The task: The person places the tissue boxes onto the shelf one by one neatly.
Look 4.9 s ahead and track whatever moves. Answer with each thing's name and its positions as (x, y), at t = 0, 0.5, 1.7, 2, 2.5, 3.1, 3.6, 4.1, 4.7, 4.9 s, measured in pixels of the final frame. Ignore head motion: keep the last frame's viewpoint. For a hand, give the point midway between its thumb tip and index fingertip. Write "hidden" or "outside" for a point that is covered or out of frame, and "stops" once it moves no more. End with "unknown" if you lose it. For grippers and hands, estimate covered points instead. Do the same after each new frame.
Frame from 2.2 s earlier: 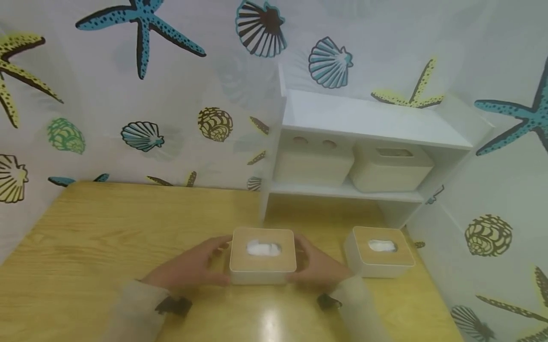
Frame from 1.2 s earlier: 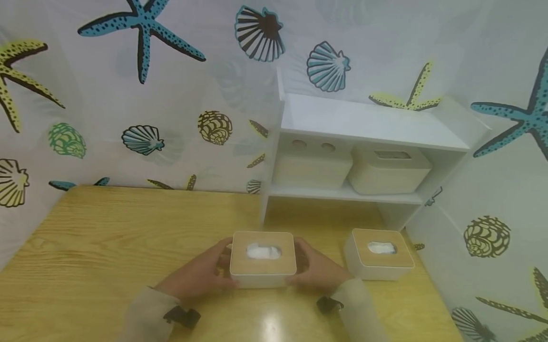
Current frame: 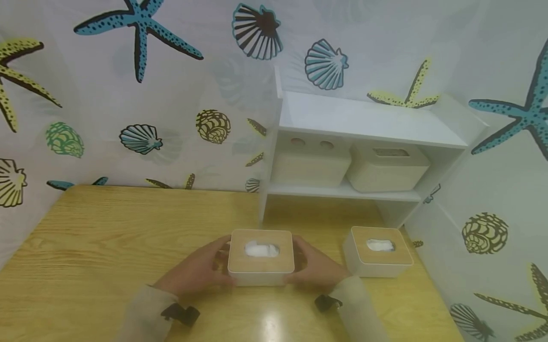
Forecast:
white tissue box with wooden lid: (261, 257) (261, 258) (260, 250) (260, 248) (260, 246) (260, 243) (261, 242) (263, 239) stops
left hand: (226, 247) (225, 246) (223, 242) (223, 240) (223, 238) (222, 236) (223, 234) (223, 232) stops
right hand: (273, 246) (272, 247) (269, 241) (270, 239) (271, 237) (271, 234) (272, 233) (274, 230) stops

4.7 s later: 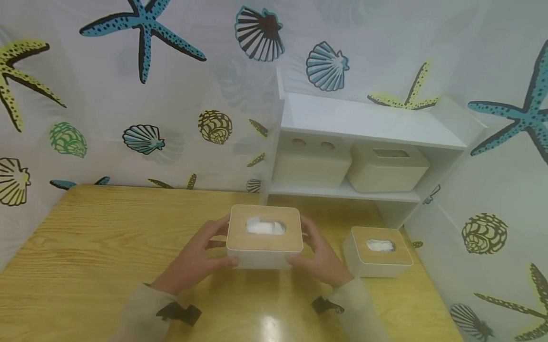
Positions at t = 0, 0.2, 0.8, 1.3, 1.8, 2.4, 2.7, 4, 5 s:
white tissue box with wooden lid: (265, 237) (265, 237) (266, 235) (266, 233) (265, 233) (266, 233) (266, 232) (273, 226) (284, 216)
right hand: (275, 228) (275, 228) (276, 226) (275, 226) (276, 225) (275, 225) (277, 224) (285, 220) (297, 212)

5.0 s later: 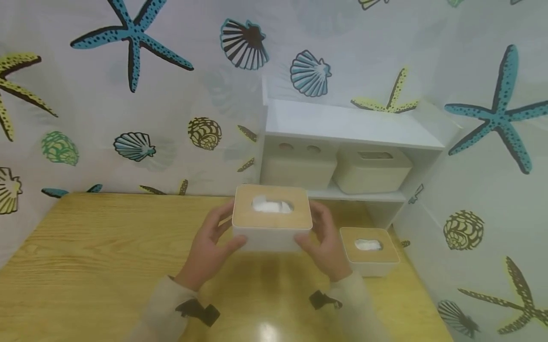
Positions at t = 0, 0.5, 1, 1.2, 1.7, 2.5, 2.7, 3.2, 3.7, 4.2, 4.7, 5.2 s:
white tissue box with wooden lid: (271, 218) (280, 206) (290, 190) (294, 184) (308, 168) (321, 142) (324, 134) (329, 121) (333, 108) (333, 103) (325, 100) (322, 100)
left hand: (231, 214) (238, 202) (246, 187) (250, 182) (262, 163) (269, 139) (271, 133) (277, 119) (281, 110) (283, 106) (278, 111) (285, 127)
right hand: (284, 213) (291, 203) (300, 190) (304, 186) (317, 175) (330, 155) (333, 147) (336, 135) (339, 122) (338, 116) (329, 117) (327, 126)

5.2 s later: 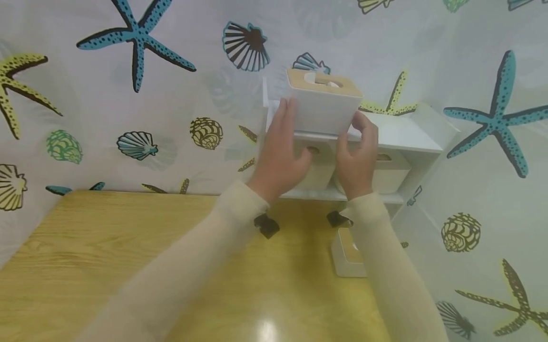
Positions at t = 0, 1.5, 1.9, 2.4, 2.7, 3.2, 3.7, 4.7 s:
left hand: (285, 127) (275, 173) (232, 195) (186, 205) (178, 205) (177, 208) (178, 210) (182, 216)
right hand: (326, 127) (304, 170) (294, 194) (290, 207) (289, 212) (290, 216) (291, 219) (286, 222)

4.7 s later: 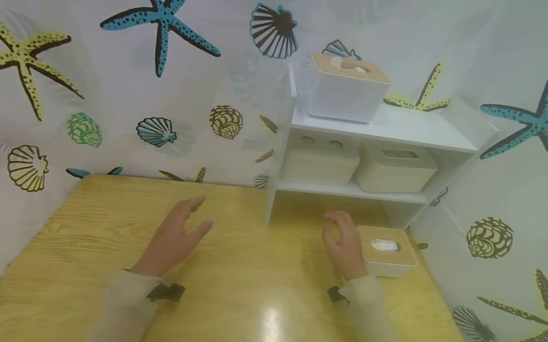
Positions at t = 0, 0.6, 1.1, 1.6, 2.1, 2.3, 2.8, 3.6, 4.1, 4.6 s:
white tissue box with wooden lid: (384, 251) (384, 251) (384, 251) (384, 251) (384, 251) (384, 251) (381, 250) (378, 251) (364, 252) (349, 254)
left hand: (200, 206) (208, 210) (211, 212) (213, 216) (214, 219) (215, 220) stops
right hand: (304, 217) (306, 217) (315, 216) (337, 211) (361, 214) (367, 218) (370, 224) (365, 222) (351, 224) (336, 224)

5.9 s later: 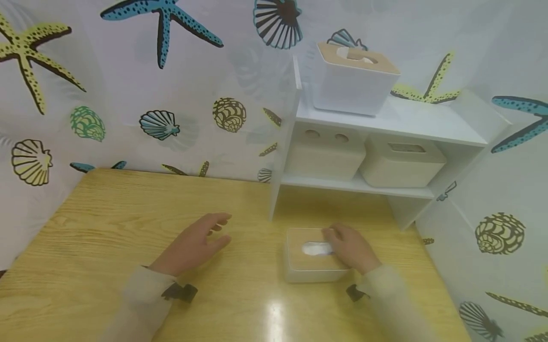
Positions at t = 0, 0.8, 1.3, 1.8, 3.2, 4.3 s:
white tissue box with wooden lid: (317, 255) (283, 254) (264, 254) (260, 253) stops
left hand: (221, 221) (221, 222) (221, 221) (220, 221) (224, 242) (222, 243)
right hand: (305, 227) (277, 227) (263, 224) (265, 223) (264, 245) (266, 245)

